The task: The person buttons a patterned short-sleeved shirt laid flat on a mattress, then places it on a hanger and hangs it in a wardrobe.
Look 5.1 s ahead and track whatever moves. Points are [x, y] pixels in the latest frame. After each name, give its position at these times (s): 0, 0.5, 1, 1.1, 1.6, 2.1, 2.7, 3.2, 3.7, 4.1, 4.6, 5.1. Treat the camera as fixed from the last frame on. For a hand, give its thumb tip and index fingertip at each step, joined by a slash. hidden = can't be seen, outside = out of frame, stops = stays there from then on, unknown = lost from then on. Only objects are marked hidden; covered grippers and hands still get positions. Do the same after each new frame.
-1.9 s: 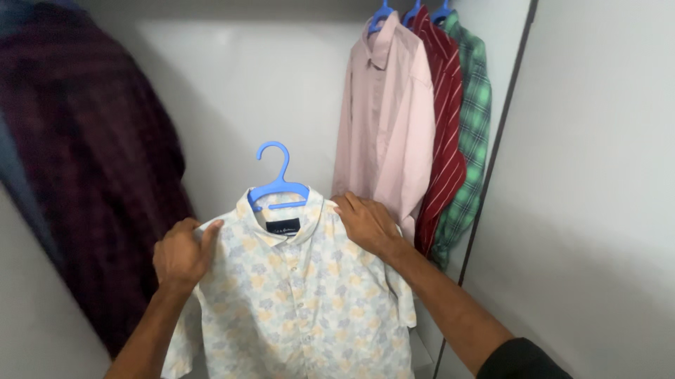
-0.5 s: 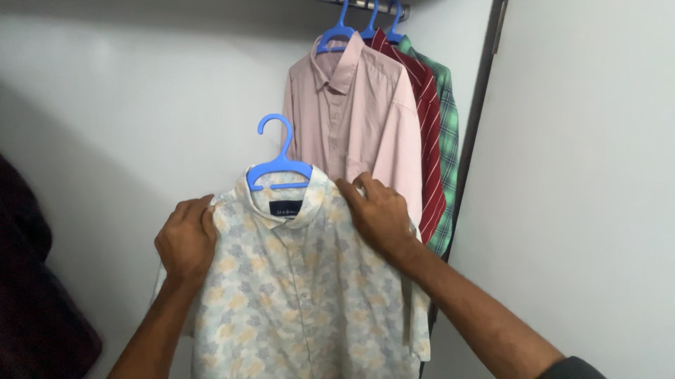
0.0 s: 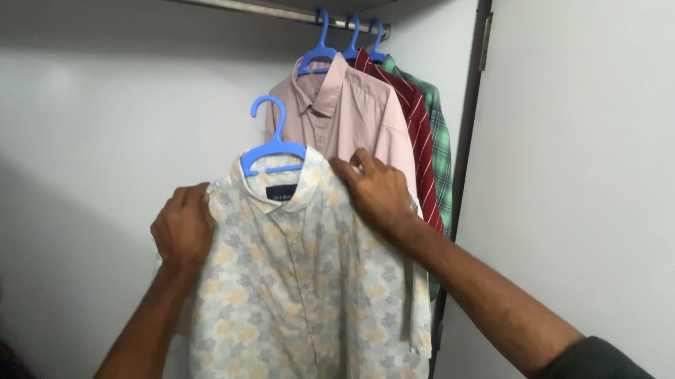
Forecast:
patterned short-sleeved shirt: [304, 279] [298, 218] [307, 201] [310, 199] [320, 190] [316, 187] [311, 175] [311, 174] [307, 170] [305, 173] [278, 176] [280, 183]
blue plastic hanger: [274, 146] [275, 80] [286, 61] [286, 58] [290, 51] [286, 53] [287, 45] [286, 54] [284, 54] [280, 49] [256, 62] [275, 98]
left hand: [204, 197]/[206, 187] [205, 140]/[205, 130] [212, 113]/[212, 105] [213, 109]/[213, 101] [221, 107]/[219, 96] [222, 107]/[219, 95] [226, 88]/[223, 81] [221, 90]/[218, 84] [209, 105]/[205, 95] [194, 116]/[187, 109] [133, 127]/[127, 127] [137, 172]/[118, 162]
right hand: [353, 177]/[334, 159] [345, 124]/[323, 106] [351, 91]/[337, 82] [355, 84]/[341, 77] [357, 72]/[342, 56] [352, 72]/[343, 63] [348, 78]/[330, 66] [337, 98]/[324, 73] [344, 96]/[342, 71] [354, 95]/[352, 75] [350, 104]/[360, 122] [352, 124]/[368, 102]

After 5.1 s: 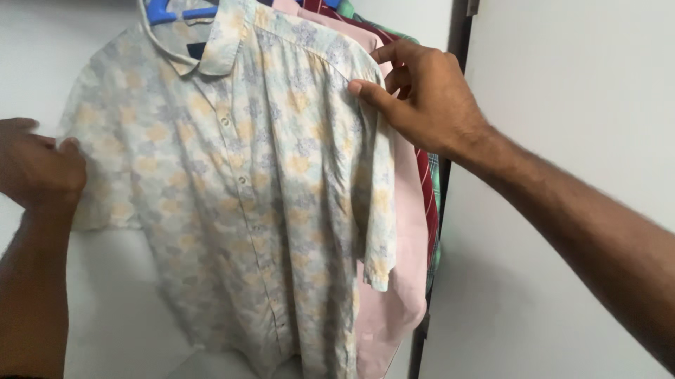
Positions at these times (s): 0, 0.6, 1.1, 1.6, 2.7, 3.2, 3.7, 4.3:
patterned short-sleeved shirt: [248, 179] [255, 231] stops
wooden wardrobe door with dark squares: [570, 168] [570, 168] [570, 168] [570, 168] [570, 168] [570, 168] outside outside
left hand: [66, 149]/[34, 136] [151, 178]/[103, 150] [162, 268]/[103, 214] [154, 377]/[81, 310] unknown
right hand: [357, 90]/[380, 56] [317, 176]/[362, 121] [253, 246]/[294, 172] [268, 352]/[316, 263] outside outside outside outside

